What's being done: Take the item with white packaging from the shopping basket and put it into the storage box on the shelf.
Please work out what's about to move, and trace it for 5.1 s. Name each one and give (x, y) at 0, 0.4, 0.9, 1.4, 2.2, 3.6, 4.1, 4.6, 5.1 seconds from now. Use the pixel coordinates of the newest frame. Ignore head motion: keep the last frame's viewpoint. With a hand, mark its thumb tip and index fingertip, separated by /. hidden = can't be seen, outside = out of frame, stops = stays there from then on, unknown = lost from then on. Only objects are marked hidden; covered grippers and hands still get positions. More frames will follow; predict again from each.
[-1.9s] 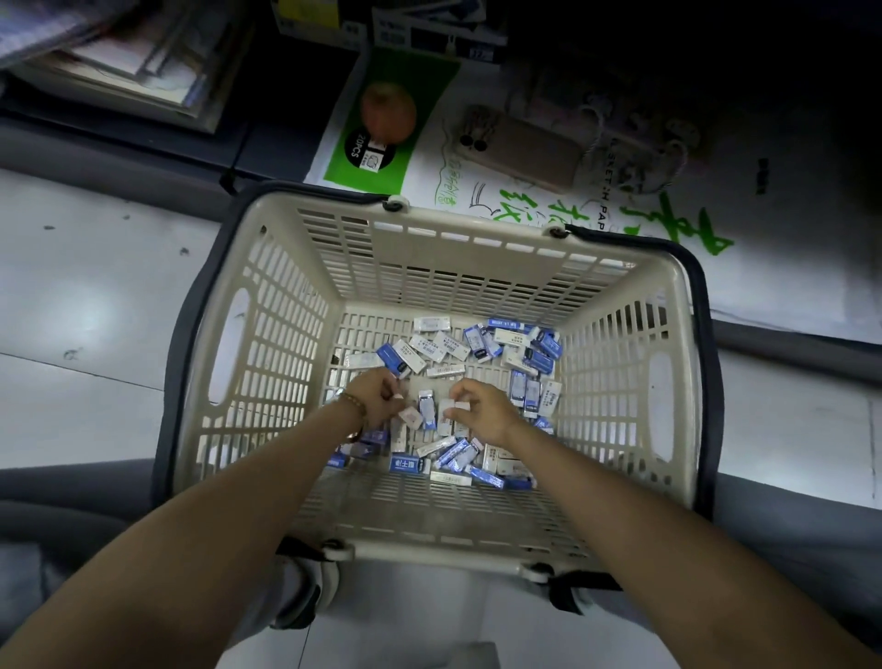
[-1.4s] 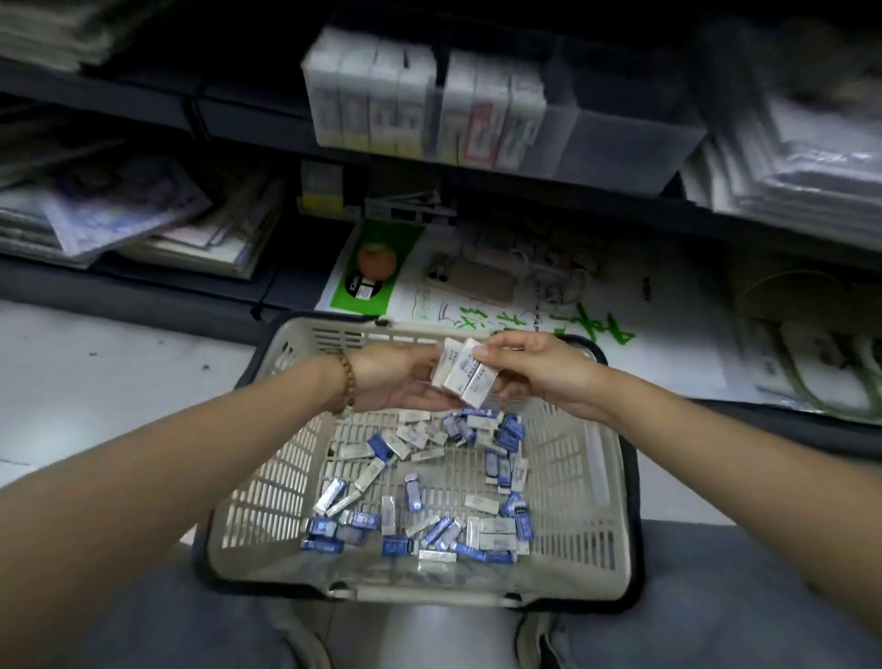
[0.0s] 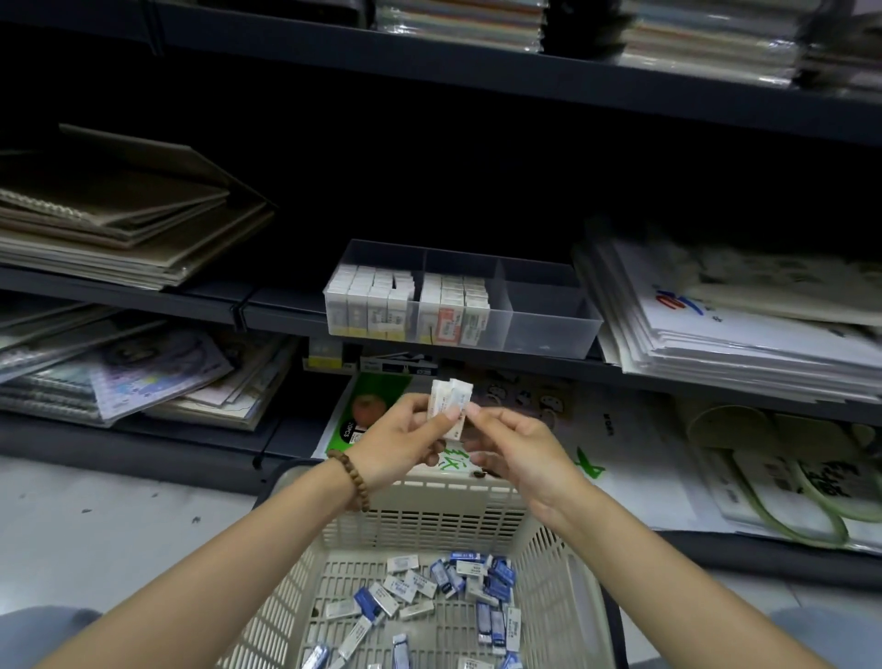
bunch of white erasers: (449, 406) (485, 341) (545, 270) (515, 302) (511, 311) stops
bunch of white erasers: hidden hidden hidden hidden hidden outside (475, 639) (473, 457) (467, 434)
left hand: (459, 409)/(455, 407) (483, 354)/(472, 334) (422, 283)/(417, 246) (420, 306)/(408, 272) (419, 321)/(418, 286) outside (421, 625)/(422, 629) (468, 449)/(476, 449) (455, 421)/(461, 428)
right hand: (462, 408)/(453, 413) (489, 349)/(471, 342) (542, 270)/(540, 268) (513, 297)/(519, 306) (529, 278)/(518, 276) outside (477, 647)/(475, 629) (481, 477)/(469, 455) (481, 441)/(491, 429)

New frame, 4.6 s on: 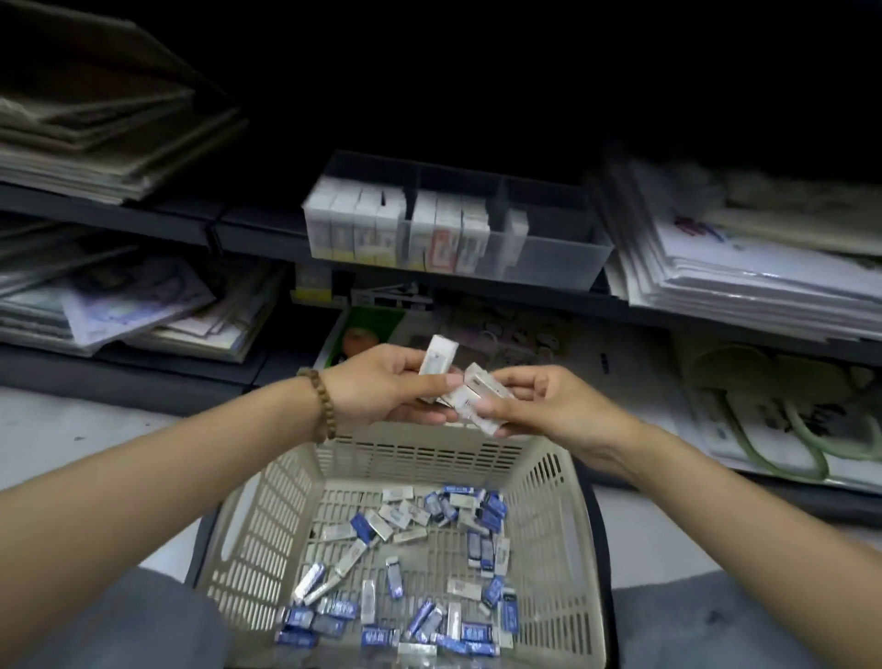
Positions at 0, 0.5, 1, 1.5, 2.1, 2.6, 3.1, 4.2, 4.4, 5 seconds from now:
bunch of white erasers: (466, 389) (460, 365) (458, 361) (460, 379) (478, 319) (557, 194) (529, 221) (476, 236) (473, 247) (473, 247)
left hand: (460, 380)/(470, 381) (448, 351)/(454, 359) (436, 333)/(455, 352) (467, 414)/(463, 389) (484, 355)/(471, 327) (454, 232)/(432, 183) (440, 251)/(418, 199) (389, 241)/(373, 190) (412, 258)/(404, 212) (380, 566)/(376, 577)
right hand: (473, 409)/(462, 387) (475, 372)/(486, 361) (484, 360)/(479, 347) (475, 374)/(472, 352) (490, 319)/(478, 306) (560, 185)/(552, 191) (525, 225)/(529, 205) (478, 218)/(484, 227) (495, 219)/(490, 206) (453, 584)/(463, 566)

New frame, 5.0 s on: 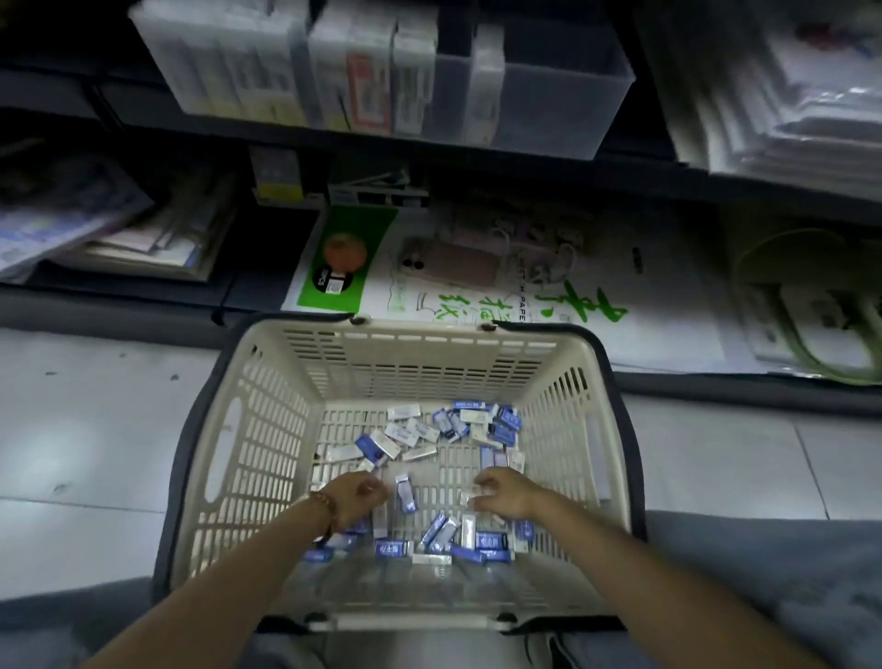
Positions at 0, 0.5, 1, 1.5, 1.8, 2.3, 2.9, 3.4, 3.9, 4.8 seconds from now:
bunch of white erasers: hidden (460, 519) (452, 525) (473, 544) (470, 535) (484, 315) (485, 278) (484, 266) (484, 268) (473, 255)
left hand: (389, 491)/(385, 501) (422, 550)/(423, 553) (443, 550)/(449, 547) (466, 574)/(461, 579) (435, 558)/(446, 567) (404, 300)/(391, 325) (460, 270)/(488, 294) (424, 257)/(427, 255) (458, 246)/(477, 302) (456, 241)/(489, 264)
right hand: (467, 503)/(476, 483) (464, 527)/(470, 519) (449, 520)/(448, 512) (460, 539)/(463, 533) (458, 518)/(462, 513) (483, 280)/(463, 305) (506, 224)/(481, 232) (511, 220)/(483, 231) (494, 226)/(466, 229) (486, 231)/(476, 208)

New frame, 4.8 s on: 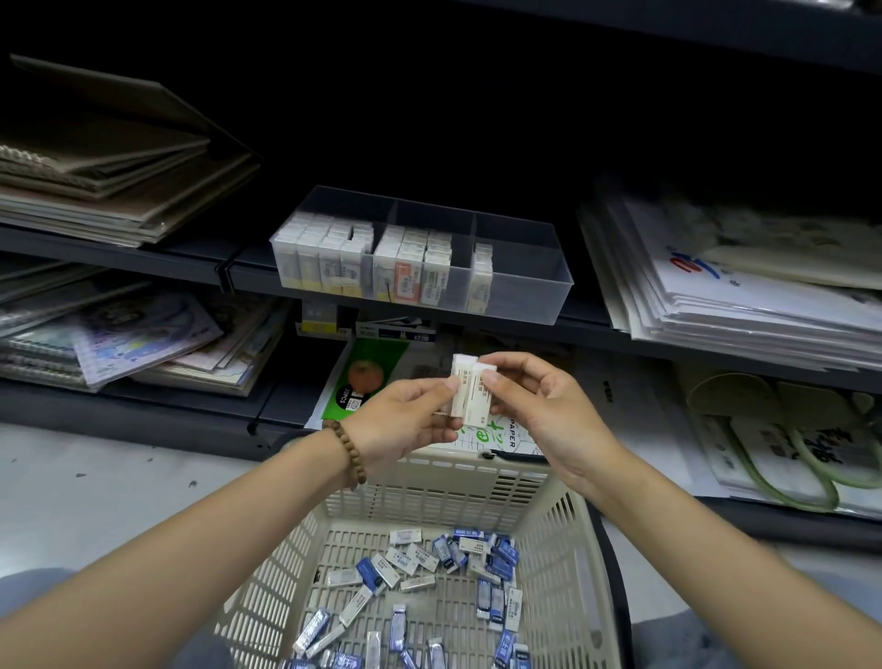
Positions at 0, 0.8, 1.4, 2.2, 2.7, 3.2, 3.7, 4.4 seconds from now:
bunch of white erasers: (471, 389) (486, 290) (514, 219) (499, 264) stops
left hand: (461, 381)/(482, 396) (483, 310)/(493, 262) (477, 222)/(455, 165) (417, 264)/(398, 223) (406, 274)/(403, 230) (386, 540)/(375, 518) (343, 587)/(339, 590) (351, 573)/(341, 565)
right hand: (480, 376)/(474, 361) (499, 293)/(490, 273) (514, 207)/(505, 210) (494, 258)/(494, 268) (508, 216)/(508, 217) (474, 554)/(474, 553) (406, 580)/(413, 566) (407, 563)/(418, 563)

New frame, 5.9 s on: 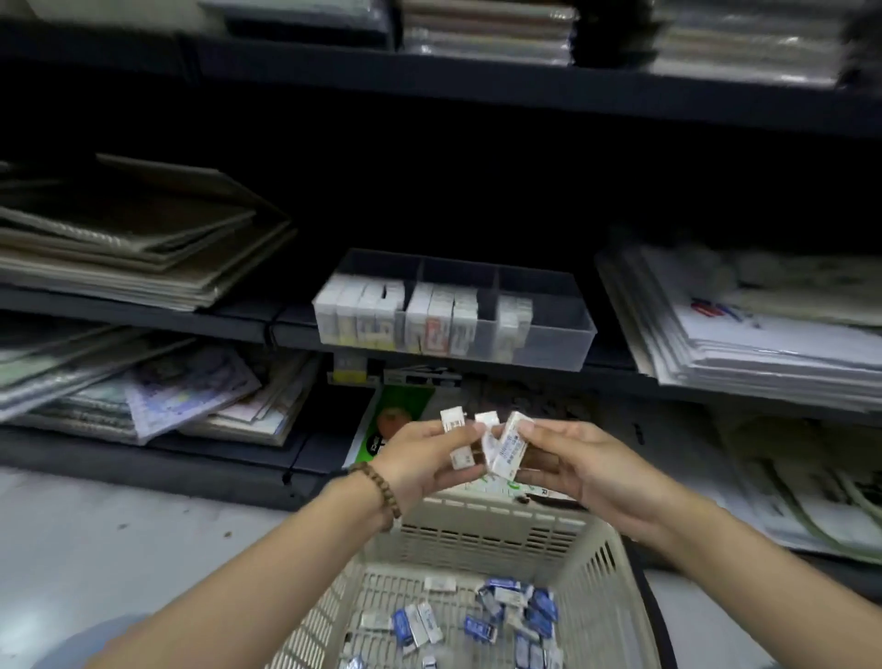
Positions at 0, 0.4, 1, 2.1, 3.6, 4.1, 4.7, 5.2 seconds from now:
bunch of white erasers: (489, 441) (493, 414) (490, 415) (510, 357) (528, 322) (528, 337) stops
left hand: (486, 425)/(495, 431) (477, 399)/(482, 404) (476, 403)/(479, 411) (509, 367)/(498, 336) (460, 328)/(443, 296) (461, 332)/(443, 294) (460, 357)/(443, 306) (409, 567)/(399, 540)
right hand: (516, 424)/(486, 429) (527, 390)/(513, 391) (508, 399)/(500, 396) (515, 356)/(506, 341) (515, 305)/(531, 301) (514, 308)/(529, 326) (508, 305)/(529, 305) (508, 550)/(507, 551)

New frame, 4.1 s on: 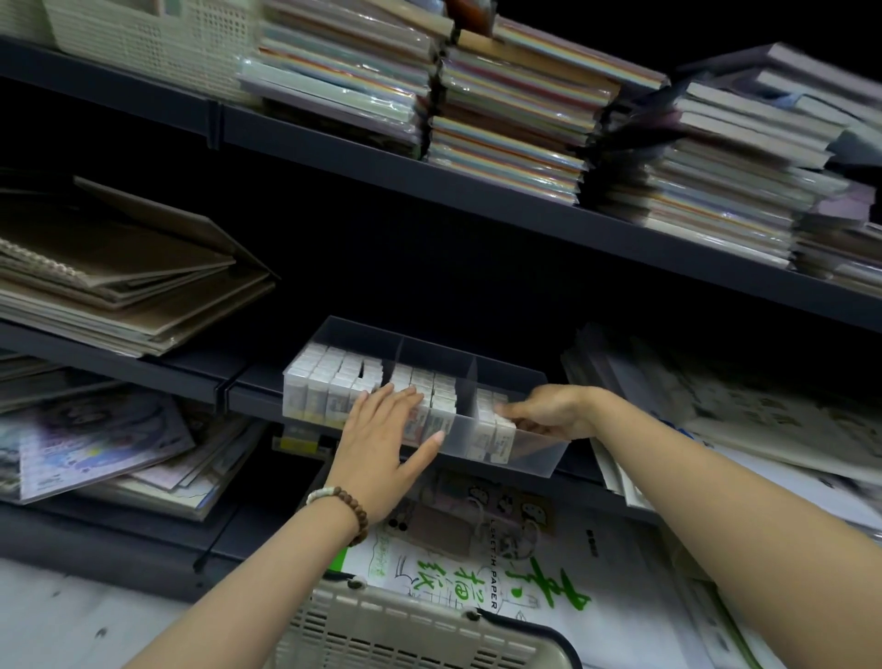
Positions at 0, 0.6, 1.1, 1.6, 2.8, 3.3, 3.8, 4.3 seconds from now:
bunch of white erasers: hidden hidden hidden hidden outside outside outside (447, 552)
left hand: (441, 429)/(425, 383) (437, 458)/(425, 397) outside/(325, 662) outside outside outside (355, 649)/(359, 663) (433, 492)/(467, 550)
right hand: (492, 406)/(503, 424) (488, 403)/(506, 403) outside outside outside outside outside (475, 552)/(477, 543)

